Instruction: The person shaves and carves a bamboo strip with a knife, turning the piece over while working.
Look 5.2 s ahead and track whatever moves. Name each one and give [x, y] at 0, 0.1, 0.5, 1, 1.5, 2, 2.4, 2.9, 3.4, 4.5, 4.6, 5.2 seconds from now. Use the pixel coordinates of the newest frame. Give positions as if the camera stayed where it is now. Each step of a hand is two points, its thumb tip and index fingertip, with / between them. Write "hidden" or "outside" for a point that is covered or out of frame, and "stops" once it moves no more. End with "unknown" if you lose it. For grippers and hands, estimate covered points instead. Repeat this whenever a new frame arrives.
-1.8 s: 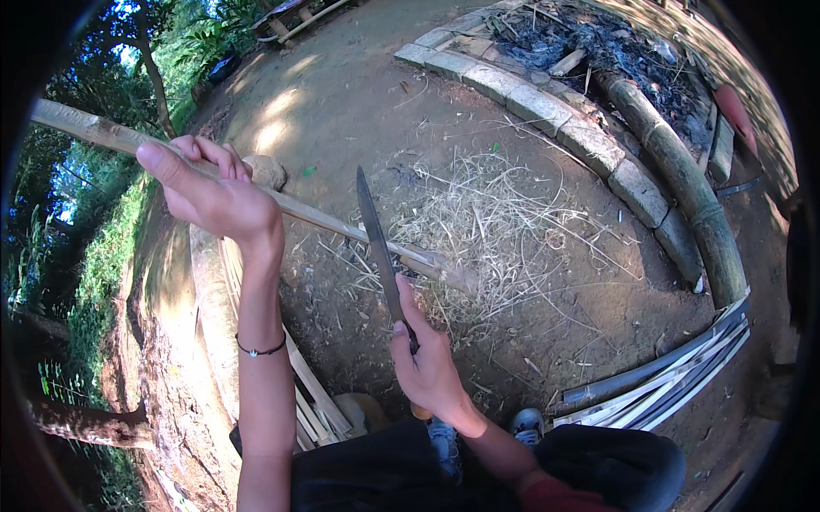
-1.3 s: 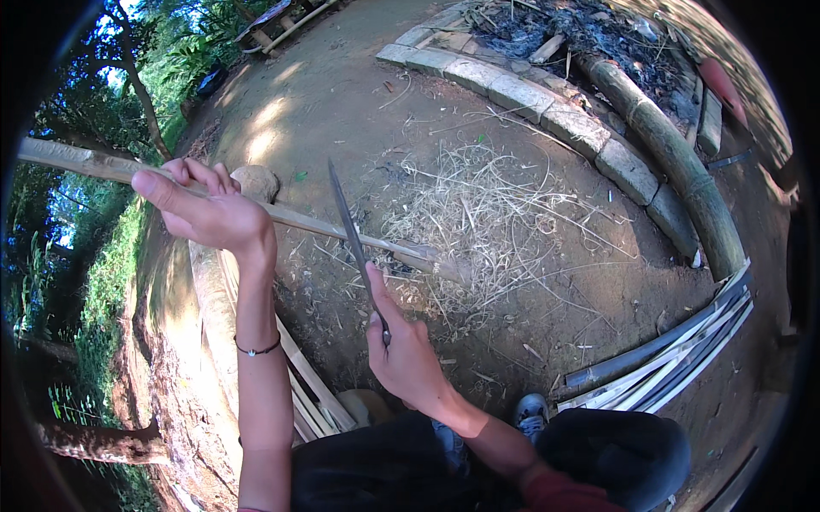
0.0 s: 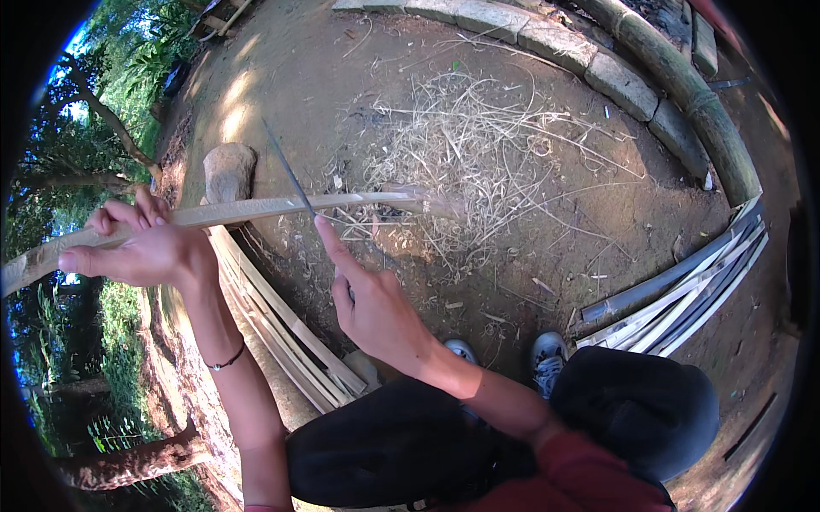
long pale bamboo strip: [211, 214] [210, 215] [213, 215] [207, 211] [201, 215] [210, 218] [211, 218] [218, 213] [216, 215] [224, 202] [224, 199] [214, 199]
large knife with wooden handle: [327, 237] [350, 230] [362, 229] [355, 236] [323, 239] [335, 232] [349, 227] [349, 225] [334, 221] [356, 226] [367, 221] [367, 217]
left hand: [65, 271]/[112, 214] [62, 275]/[109, 215] [59, 285]/[112, 214] [60, 268]/[112, 208] [64, 274]/[113, 213] [61, 284]/[111, 220] [61, 283]/[109, 223] [59, 282]/[110, 215] [60, 296]/[109, 220] [51, 275]/[111, 194] [51, 269]/[112, 192] [61, 268]/[111, 194]
right hand: [345, 278]/[336, 216] [363, 273]/[355, 218] [371, 268]/[367, 218] [359, 260]/[363, 210] [337, 287]/[333, 216] [354, 269]/[344, 215] [363, 264]/[356, 212] [362, 263]/[356, 210] [346, 264]/[340, 205] [358, 269]/[356, 205] [366, 262]/[365, 203] [373, 254]/[371, 206]

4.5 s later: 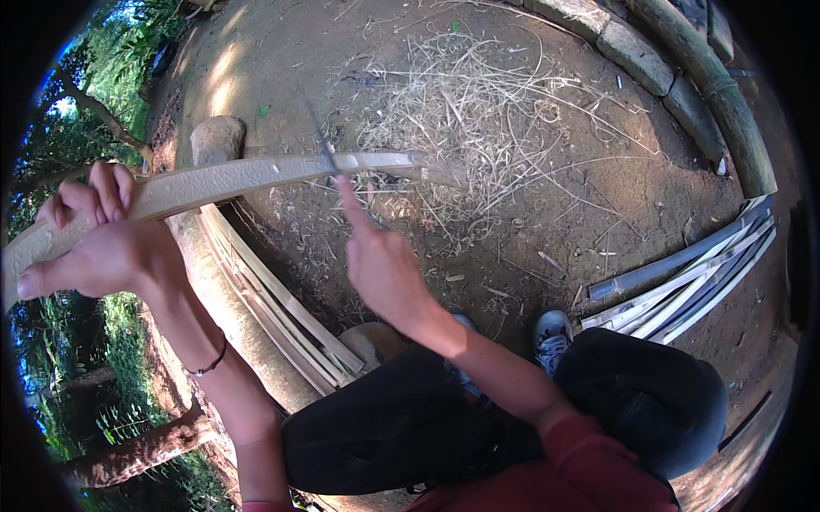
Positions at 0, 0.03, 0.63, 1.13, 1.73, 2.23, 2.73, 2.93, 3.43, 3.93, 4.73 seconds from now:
long pale bamboo strip: [192, 187] [191, 183] [183, 184] [181, 189] [185, 178] [147, 188] [144, 193] [153, 203] [169, 176] [205, 128] [229, 89]
large knife with wooden handle: [346, 198] [359, 192] [359, 187] [371, 191] [404, 196] [400, 188] [362, 201] [362, 178] [406, 160] [413, 103] [415, 165]
left hand: [25, 304]/[72, 201] [24, 298]/[73, 198] [35, 291]/[76, 198] [36, 286]/[77, 196] [26, 281]/[76, 188] [36, 255]/[87, 183] [38, 256]/[88, 183] [44, 268]/[88, 191] [62, 217]/[125, 147] [89, 108]/[151, 77] [79, 84]/[159, 43]
right hand: [350, 245]/[345, 175] [359, 237]/[356, 172] [366, 228]/[363, 174] [379, 220]/[374, 171] [400, 213]/[402, 170] [404, 209]/[405, 159] [381, 237]/[367, 168] [378, 225]/[354, 139] [406, 190]/[404, 122] [415, 118]/[410, 45] [426, 184]/[425, 140]

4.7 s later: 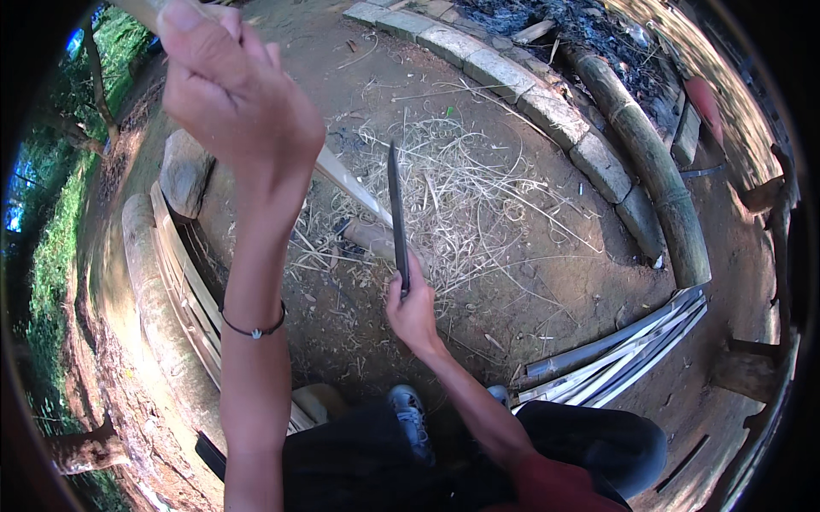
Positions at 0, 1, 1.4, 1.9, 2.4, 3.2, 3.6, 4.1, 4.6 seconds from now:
long pale bamboo strip: [323, 159] [293, 143] [283, 142] [306, 143] [310, 149] [299, 142] [318, 140] [260, 150] [246, 162]
large knife with wooden handle: [401, 252] [402, 224] [437, 192] [426, 195] [438, 190] [400, 262] [390, 255] [391, 250] [371, 263]
left hand: [155, 29]/[248, 44] [142, 35]/[224, 48] [134, 47]/[217, 53] [150, 27]/[235, 45] [157, 29]/[236, 45] [123, 52]/[224, 49] [154, 21]/[239, 43] [90, 88]/[176, 75] [80, 124]/[168, 97]
right hand: [407, 271]/[415, 231] [403, 263]/[416, 207] [433, 217]/[454, 154] [423, 222]/[441, 157] [426, 226]/[448, 158] [401, 277]/[414, 235] [398, 281]/[413, 243] [389, 280]/[408, 239] [367, 299]/[388, 246]

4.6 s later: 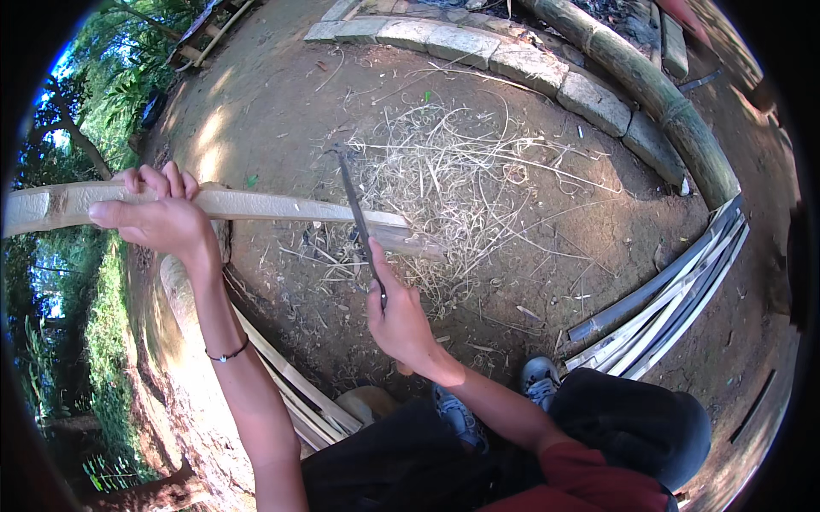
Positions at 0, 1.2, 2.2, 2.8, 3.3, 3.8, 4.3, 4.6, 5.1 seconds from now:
long pale bamboo strip: [218, 204] [203, 226] [212, 231] [216, 225] [219, 225] [217, 220] [237, 196] [248, 185] [224, 190]
large knife with wooden handle: [370, 259] [356, 252] [378, 248] [395, 243] [361, 253] [366, 251] [353, 246] [399, 254] [404, 255]
left hand: [87, 217]/[145, 177] [87, 258]/[135, 213] [84, 277]/[139, 216] [84, 266]/[140, 211] [82, 260]/[137, 205] [86, 248]/[134, 205] [91, 194]/[147, 185] [97, 169]/[158, 165] [102, 184]/[150, 172]
right hand: [376, 294]/[383, 238] [365, 295]/[365, 238] [384, 276]/[382, 231] [397, 269]/[398, 231] [373, 291]/[374, 241] [374, 292]/[380, 246] [362, 282]/[367, 229] [393, 277]/[404, 235] [402, 272]/[410, 235]

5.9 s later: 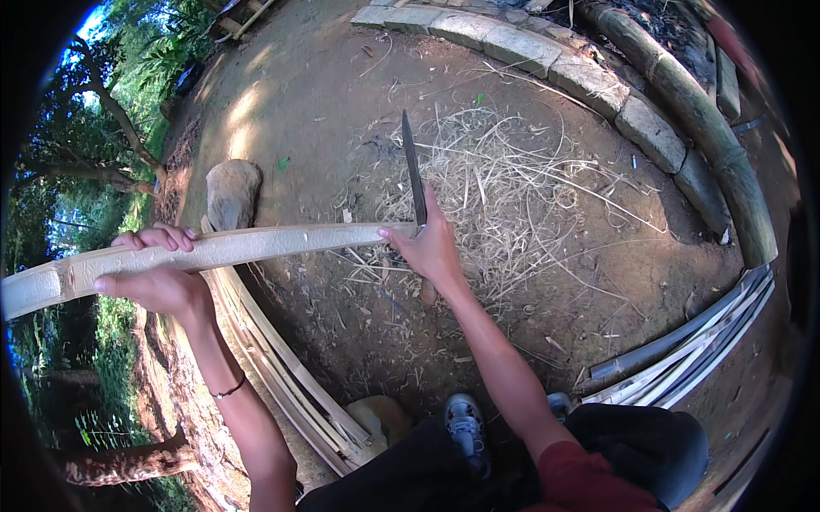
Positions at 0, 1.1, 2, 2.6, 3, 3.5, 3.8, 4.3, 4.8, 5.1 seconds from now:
long pale bamboo strip: [211, 250] [140, 252] [147, 276] [225, 271] [219, 242] [39, 172] hidden hidden hidden hidden
large knife with wooden handle: [420, 211] [468, 252] [479, 281] [431, 262] [437, 274] [492, 165] hidden hidden hidden hidden
left hand: [91, 296]/[139, 245] [107, 279]/[166, 230] [104, 309]/[163, 246] [90, 284]/[163, 238] [90, 256]/[159, 214] unknown
right hand: [387, 233]/[433, 189] [480, 263]/[463, 260] [478, 285]/[471, 269] [438, 266]/[432, 244] [428, 284]/[427, 272] [446, 171]/[462, 132] unknown

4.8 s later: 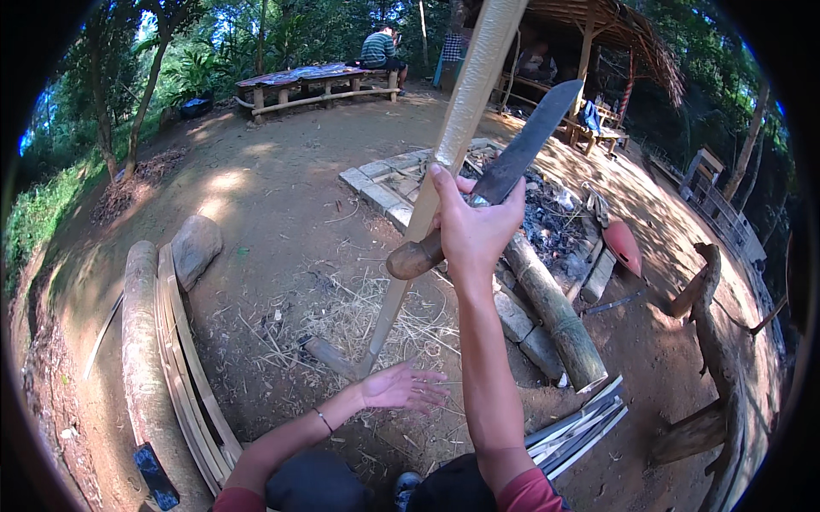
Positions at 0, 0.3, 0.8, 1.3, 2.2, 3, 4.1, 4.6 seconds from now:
long pale bamboo strip: [439, 173] [446, 214] [291, 226] [213, 229] [259, 249] [314, 254] [345, 267] [323, 258]
large knife with wooden handle: [493, 183] [546, 208] [487, 296] [394, 398] [345, 348] [372, 347] [374, 364] [366, 366]
left hand: [411, 354]/[442, 374] [345, 277]/[360, 244] [217, 193]/[219, 216] [227, 213]/[223, 235] [235, 197]/[242, 224] [300, 200]/[303, 226] [342, 206]/[345, 218] [314, 198]/[318, 211]
right hand: [443, 168]/[488, 164] [506, 176]/[544, 178] [477, 273]/[472, 272] [388, 400]/[386, 391] [343, 353]/[340, 364] [369, 355]/[367, 364] [370, 373]/[367, 378] [363, 372]/[357, 380]

